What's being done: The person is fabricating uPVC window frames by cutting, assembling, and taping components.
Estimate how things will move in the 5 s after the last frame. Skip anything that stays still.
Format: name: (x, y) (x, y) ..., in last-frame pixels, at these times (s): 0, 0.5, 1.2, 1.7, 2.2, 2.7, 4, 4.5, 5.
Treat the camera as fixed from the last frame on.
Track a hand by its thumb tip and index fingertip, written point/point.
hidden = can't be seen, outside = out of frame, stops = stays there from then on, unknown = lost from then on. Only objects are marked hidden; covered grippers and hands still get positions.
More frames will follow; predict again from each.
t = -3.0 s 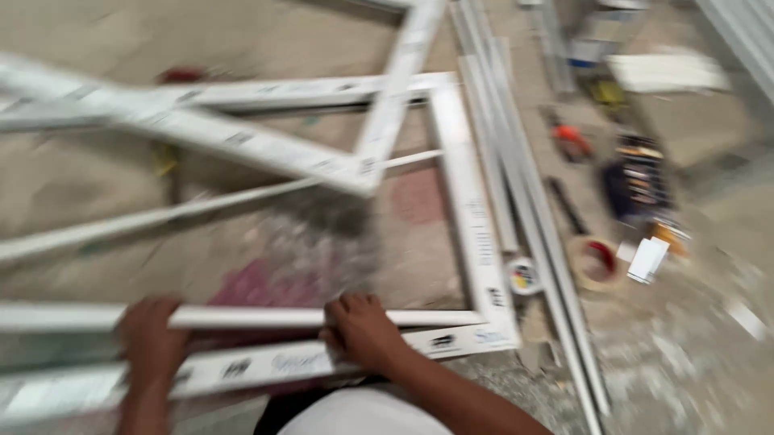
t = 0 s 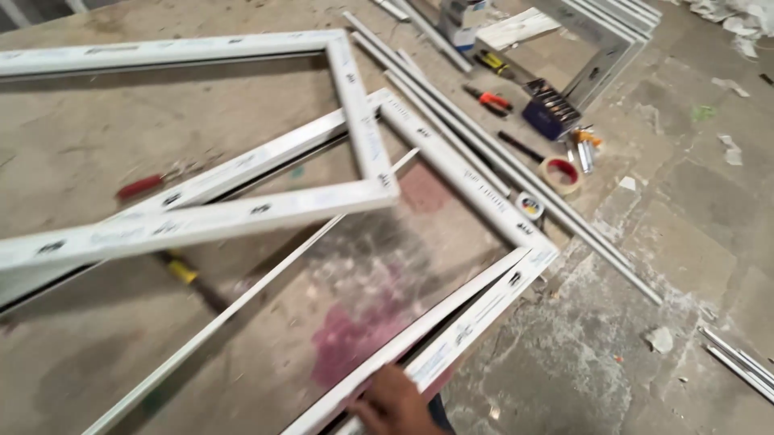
yellow and black handled chisel: (191, 278) (191, 278) (191, 278) (191, 278) (191, 278) (150, 200) outside outside (252, 313)
long white glazing bead strip: hidden hidden (303, 367) (241, 413) outside outside outside outside (235, 406)
right hand: (349, 408)/(366, 401) (498, 226)/(508, 231) (477, 212)/(480, 217) (330, 379)/(303, 361) (266, 385)/(263, 359) (162, 221)/(167, 197) outside outside (278, 348)/(279, 352)

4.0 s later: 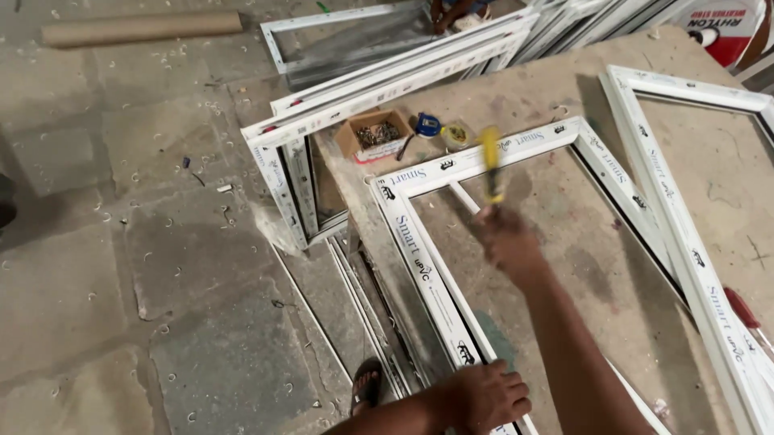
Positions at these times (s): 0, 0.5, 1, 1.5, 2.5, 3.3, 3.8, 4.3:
yellow and black handled chisel: (492, 175) (523, 184) (620, 434) outside outside outside (495, 308) (586, 412)
long white glazing bead strip: (493, 362) (495, 365) (500, 410) outside outside outside (517, 424) outside
left hand: (510, 433)/(510, 406) outside/(517, 400) outside/(527, 419) outside outside outside outside outside
right hand: (483, 223)/(479, 224) (497, 218)/(490, 227) outside outside outside outside (497, 317)/(484, 310) outside

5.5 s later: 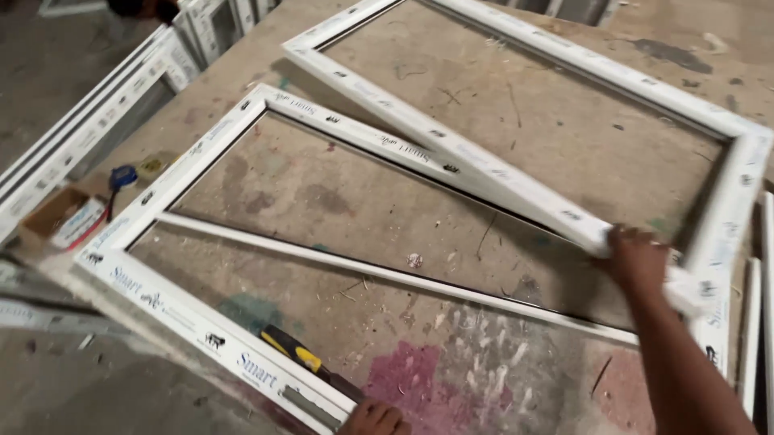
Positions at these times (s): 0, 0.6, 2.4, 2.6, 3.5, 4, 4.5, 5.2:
white uPVC window frame: (532, 121) (571, 107) stops
long white glazing bead strip: (393, 274) (404, 294) (420, 232) (425, 228) (435, 205) (442, 198) (446, 208) (439, 202)
left hand: (407, 431)/(398, 422) outside (402, 205)/(362, 191) (406, 203)/(369, 188) (553, 261)/(541, 244) (554, 252)/(541, 237) (560, 253)/(543, 239) (560, 245)/(545, 199)
right hand: (590, 260)/(619, 234) (590, 337)/(602, 321) unknown

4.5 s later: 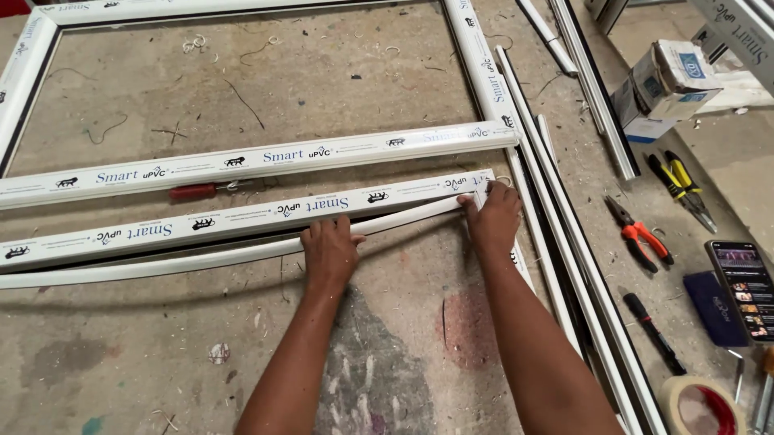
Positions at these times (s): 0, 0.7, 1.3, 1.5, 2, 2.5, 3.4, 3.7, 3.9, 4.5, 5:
yellow and black handled chisel: hidden hidden hidden hidden hidden hidden hidden outside outside (295, 342) outside
long white glazing bead strip: (230, 256) (220, 253) (257, 233) (265, 228) (176, 250) (147, 259) (177, 262) (170, 269) (165, 274) (139, 280) (151, 274)
left hand: (364, 236)/(344, 230) (362, 226)/(324, 189) (363, 222)/(323, 191) (363, 220)/(325, 191) (173, 270)/(131, 216) outside outside unknown
right hand: (459, 197)/(490, 188) (453, 193)/(490, 184) (424, 173)/(434, 171) (427, 169)/(436, 172) (422, 180)/(425, 173) (63, 251)/(110, 232) (120, 287)/(138, 250) outside outside (338, 348)/(341, 338) outside

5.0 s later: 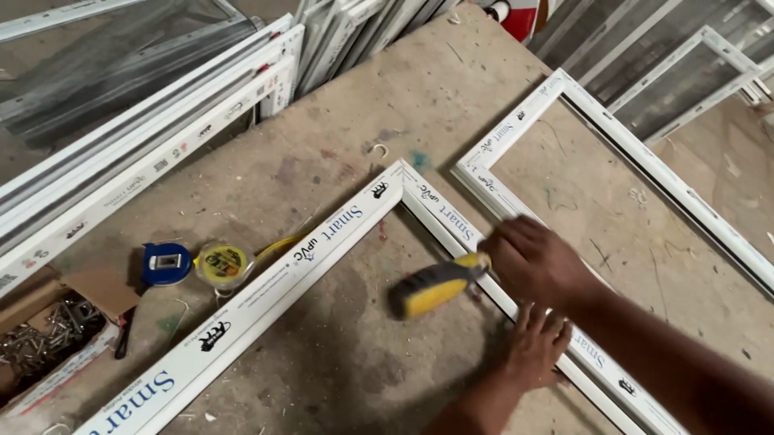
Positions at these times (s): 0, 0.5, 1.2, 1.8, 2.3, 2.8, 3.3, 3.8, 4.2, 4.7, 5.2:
yellow and black handled chisel: (445, 280) (467, 212) (545, 208) outside outside outside outside outside outside outside outside
long white glazing bead strip: (568, 369) (563, 353) (591, 363) (655, 420) outside outside (659, 427) (665, 420) (656, 426) outside outside
left hand: (562, 379)/(565, 325) (564, 378)/(555, 305) (575, 378)/(561, 308) (587, 416)/(588, 344) (583, 419)/(591, 352) (602, 419)/(590, 352) (591, 406)/(582, 346) (586, 399)/(579, 346) (575, 411)/(594, 352) outside outside
right hand: (492, 249)/(496, 244) (529, 210)/(516, 200) (604, 242)/(594, 226) outside outside outside outside outside outside outside outside

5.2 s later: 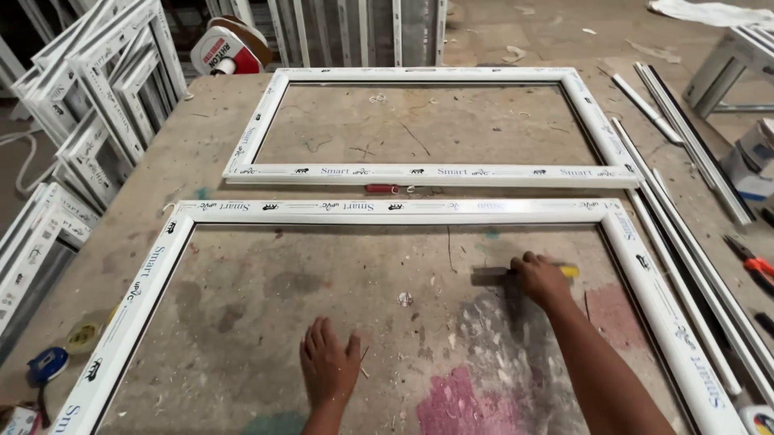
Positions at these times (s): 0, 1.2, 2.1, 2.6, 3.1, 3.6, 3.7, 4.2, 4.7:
yellow and black handled chisel: (532, 273) (511, 175) (511, 175) (511, 175) (511, 175) hidden hidden hidden hidden
white uPVC window frame: (426, 124) (421, 101) (355, 255) (340, 298) (342, 322) (342, 301) (342, 301) (352, 318) (368, 327)
white uPVC window frame: (399, 320) (399, 320) (399, 320) (399, 320) (399, 320) (399, 320) (399, 320) (369, 319) (373, 323)
left hand: (359, 338)/(327, 321) (357, 327)/(333, 317) (282, 327)/(243, 318) outside/(253, 382) outside outside/(257, 429) outside/(258, 426) outside/(258, 424) outside
right hand: (523, 271)/(515, 267) (435, 175)/(429, 153) (341, 376)/(349, 331) outside/(448, 402) outside outside/(447, 413) outside/(444, 412) outside/(436, 433) outside

